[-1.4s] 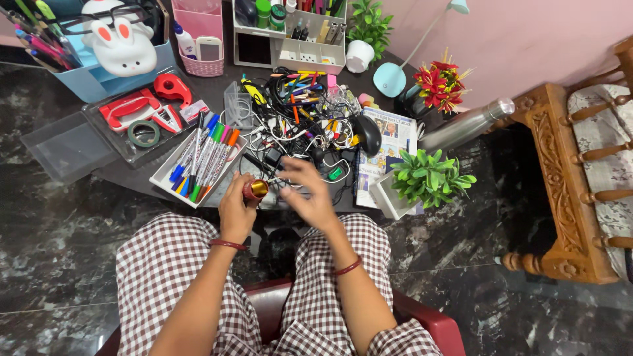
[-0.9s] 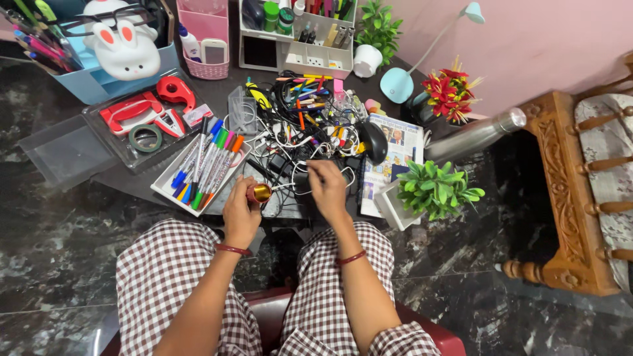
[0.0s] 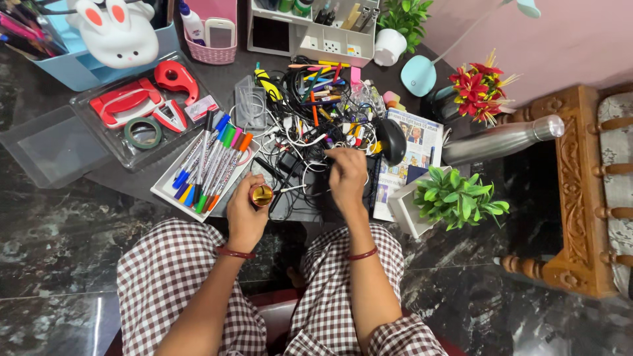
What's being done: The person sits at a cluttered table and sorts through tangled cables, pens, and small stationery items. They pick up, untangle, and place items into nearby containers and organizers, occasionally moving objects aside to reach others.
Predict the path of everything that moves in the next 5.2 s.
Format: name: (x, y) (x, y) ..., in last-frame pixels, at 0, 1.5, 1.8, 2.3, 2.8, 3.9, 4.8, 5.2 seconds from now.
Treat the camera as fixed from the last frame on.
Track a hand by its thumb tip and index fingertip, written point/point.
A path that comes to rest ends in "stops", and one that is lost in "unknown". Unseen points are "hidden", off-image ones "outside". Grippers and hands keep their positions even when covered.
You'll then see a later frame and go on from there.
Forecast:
small red bottle with gold cap: (260, 196) (249, 194) (246, 193) (267, 191) (273, 181) hidden (282, 192) (282, 192)
black neckband earphones: (271, 171) (271, 171) (271, 171) (315, 129) (370, 71) (371, 92) (432, 78) (405, 69)
long loose white cable: (315, 173) (333, 178) stops
left hand: (267, 200)/(260, 181) (264, 196)/(252, 179) (264, 196)/(251, 180) (281, 195)/(271, 177) (279, 193)/(260, 167) (348, 117)/(348, 98) (297, 83)/(287, 63) (388, 156)/(396, 97)
right hand: (338, 163)/(329, 153) (294, 212)/(270, 197) (292, 207)/(281, 202) (336, 113)/(333, 104) (427, 73)/(424, 66) (420, 96)/(415, 89) (473, 90)/(469, 82) (481, 79)/(477, 68)

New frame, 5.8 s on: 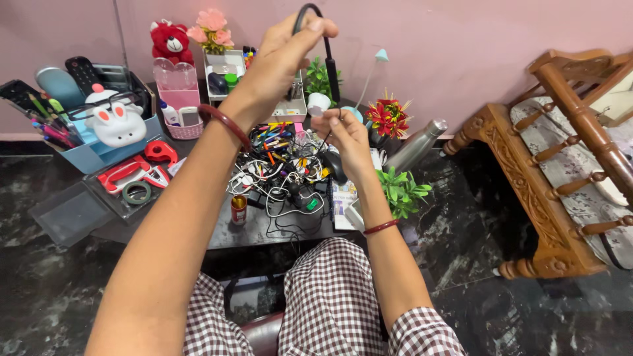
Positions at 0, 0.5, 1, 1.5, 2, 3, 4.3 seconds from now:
black neckband earphones: (315, 35) (303, 91) (154, 37) (129, 47) (141, 49) (308, 154) (256, 135)
left hand: (314, 24)/(328, 36) outside/(355, 6) outside outside outside/(55, 16) (251, 138)/(259, 130) (220, 127)/(224, 122)
right hand: (335, 118)/(328, 115) (268, 146)/(266, 123) (289, 178)/(283, 184) (318, 173)/(312, 168) (337, 155)/(336, 149) (360, 119)/(363, 102) (243, 202)/(230, 191)

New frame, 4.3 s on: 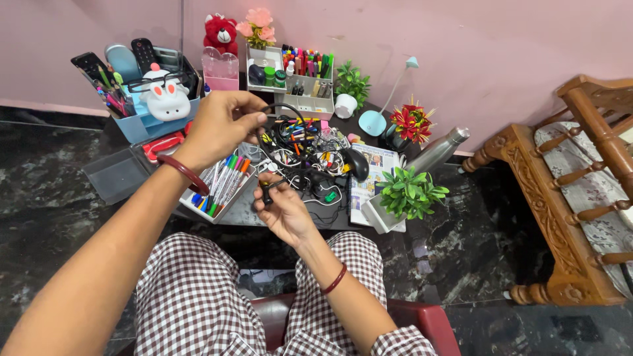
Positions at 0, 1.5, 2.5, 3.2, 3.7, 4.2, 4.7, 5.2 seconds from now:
black neckband earphones: (292, 129) (264, 189) (225, 124) (211, 116) (196, 99) (166, 22) (230, 38) (234, 62)
left hand: (264, 116)/(268, 112) (265, 125)/(264, 118) (242, 167)/(236, 145) (220, 154)/(203, 130) (209, 151)/(176, 129) (200, 144)/(180, 131) (194, 143)/(182, 134) (197, 143)/(187, 134)
right hand: (273, 188)/(262, 177) (283, 181)/(267, 173) (235, 160)/(238, 138) (214, 149)/(216, 138) (203, 136)/(204, 124) (180, 62)/(182, 48) (232, 60)/(237, 54) (231, 80)/(237, 74)

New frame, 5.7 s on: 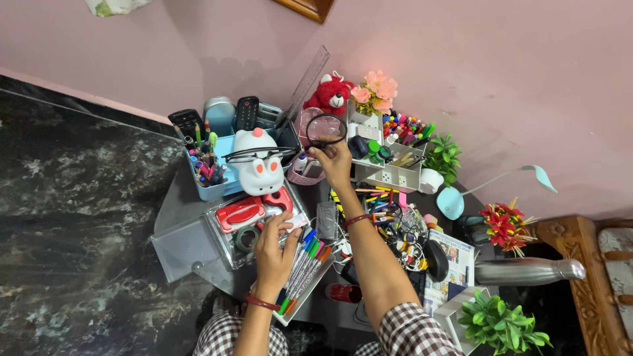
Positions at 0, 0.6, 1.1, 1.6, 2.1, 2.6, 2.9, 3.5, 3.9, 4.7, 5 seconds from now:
small clear hinged plastic box: (326, 220) (326, 220) (326, 220) (326, 220) (331, 222) (386, 228) (357, 230) (306, 283) (292, 268) (235, 226) (236, 227)
left hand: (298, 228)/(288, 214) (296, 227)/(288, 213) (304, 240)/(300, 228) (323, 272)/(324, 264) (319, 270)/(317, 263) (303, 273)/(300, 263) (322, 287)/(309, 264) (283, 283)/(272, 275) (280, 282)/(264, 270) (220, 249)/(208, 235) (221, 250)/(207, 233)
right hand: (312, 150)/(320, 139) (346, 161)/(354, 146) (393, 262)/(398, 247) (377, 272)/(372, 262) (341, 226)/(337, 227) (398, 244)/(393, 240) (371, 254)/(367, 251) (331, 301)/(333, 285) (305, 279)/(304, 258) (256, 227)/(256, 213) (259, 228)/(256, 213)

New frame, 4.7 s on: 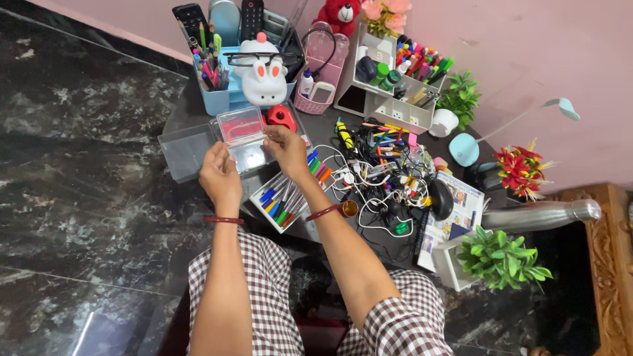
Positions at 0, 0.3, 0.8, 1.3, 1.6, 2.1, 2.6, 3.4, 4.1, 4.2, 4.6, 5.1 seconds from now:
small coiled white cable: hidden hidden hidden hidden hidden (392, 163) (397, 188) (361, 226) (282, 172) (269, 162) (261, 147) (265, 153)
left hand: (230, 158)/(220, 144) (232, 160)/(220, 142) (233, 164)/(224, 143) (297, 184)/(293, 169) (351, 205)/(352, 195) (336, 188)/(335, 180) (384, 210)/(374, 176) (354, 225)/(356, 216) (268, 173)/(277, 177) (258, 163)/(262, 166) (250, 155)/(247, 144) (256, 155)/(255, 140)
right hand: (265, 143)/(265, 130) (268, 144)/(266, 131) (281, 150)/(280, 133) (345, 204)/(343, 189) (413, 202)/(415, 192) (396, 169)/(397, 162) (411, 194)/(404, 184) (372, 267)/(366, 257) (291, 183)/(288, 171) (279, 169)/(277, 160) (267, 147)/(270, 144) (267, 146)/(275, 150)

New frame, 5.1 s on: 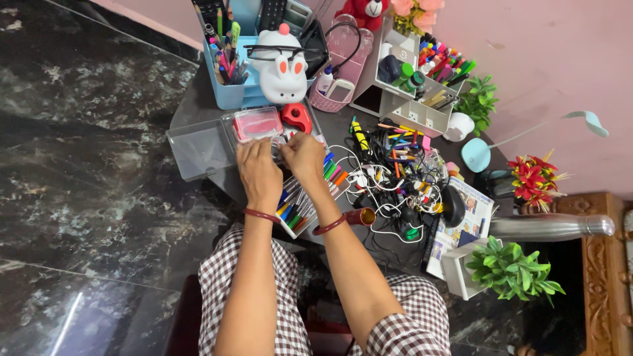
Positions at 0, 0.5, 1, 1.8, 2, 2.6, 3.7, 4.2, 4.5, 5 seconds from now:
left hand: (268, 155)/(268, 139) (270, 163)/(267, 145) (267, 163)/(269, 150) (273, 164)/(266, 151) (280, 159)/(274, 147) (374, 200)/(374, 192) (360, 186)/(366, 186) (363, 184)/(365, 176) (352, 171)/(355, 157) (267, 161)/(264, 158)
right hand: (280, 145)/(288, 149) (276, 146)/(283, 143) (276, 148)/(281, 145) (285, 146)/(288, 142) (308, 158)/(311, 151) (421, 219)/(424, 213) (391, 189)/(399, 175) (395, 183)/(399, 177) (381, 171)/(385, 164) (289, 162)/(286, 155)

